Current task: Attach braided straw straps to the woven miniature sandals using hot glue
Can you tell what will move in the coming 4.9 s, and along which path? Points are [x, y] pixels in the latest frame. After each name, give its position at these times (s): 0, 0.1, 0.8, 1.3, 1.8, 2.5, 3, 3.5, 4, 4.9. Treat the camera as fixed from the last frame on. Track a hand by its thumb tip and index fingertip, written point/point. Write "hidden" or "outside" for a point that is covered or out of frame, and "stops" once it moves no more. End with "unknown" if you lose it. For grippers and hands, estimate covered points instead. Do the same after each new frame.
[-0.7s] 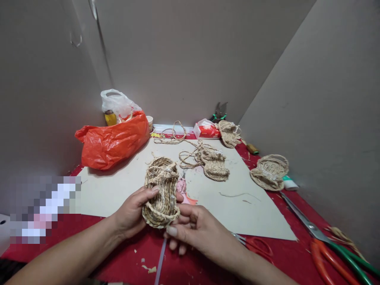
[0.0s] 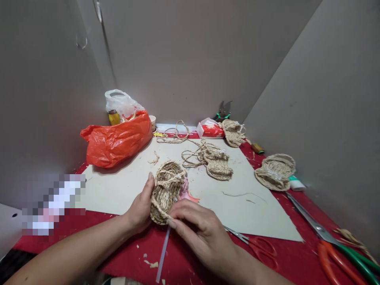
woven straw miniature sandal: [166, 192] [167, 192] [163, 190] [173, 191] [172, 191] [174, 199] [166, 190] [164, 190] [175, 195] [217, 154]
left hand: [153, 176]/[172, 178] [155, 175]/[175, 179] [145, 173]/[183, 186] [150, 172]/[195, 190] [155, 173]/[193, 190] [155, 177]/[183, 181] [153, 170]/[182, 173] [153, 166]/[184, 173] [162, 171]/[178, 171] [167, 179]/[162, 176]
right hand: [170, 221]/[167, 227] [168, 224]/[165, 230] [168, 214]/[165, 223] [182, 225]/[170, 224] [182, 207]/[162, 214] [183, 214]/[173, 224] [205, 187]/[179, 211] [213, 179]/[191, 182] [192, 197]/[190, 194] [230, 156]/[224, 153]

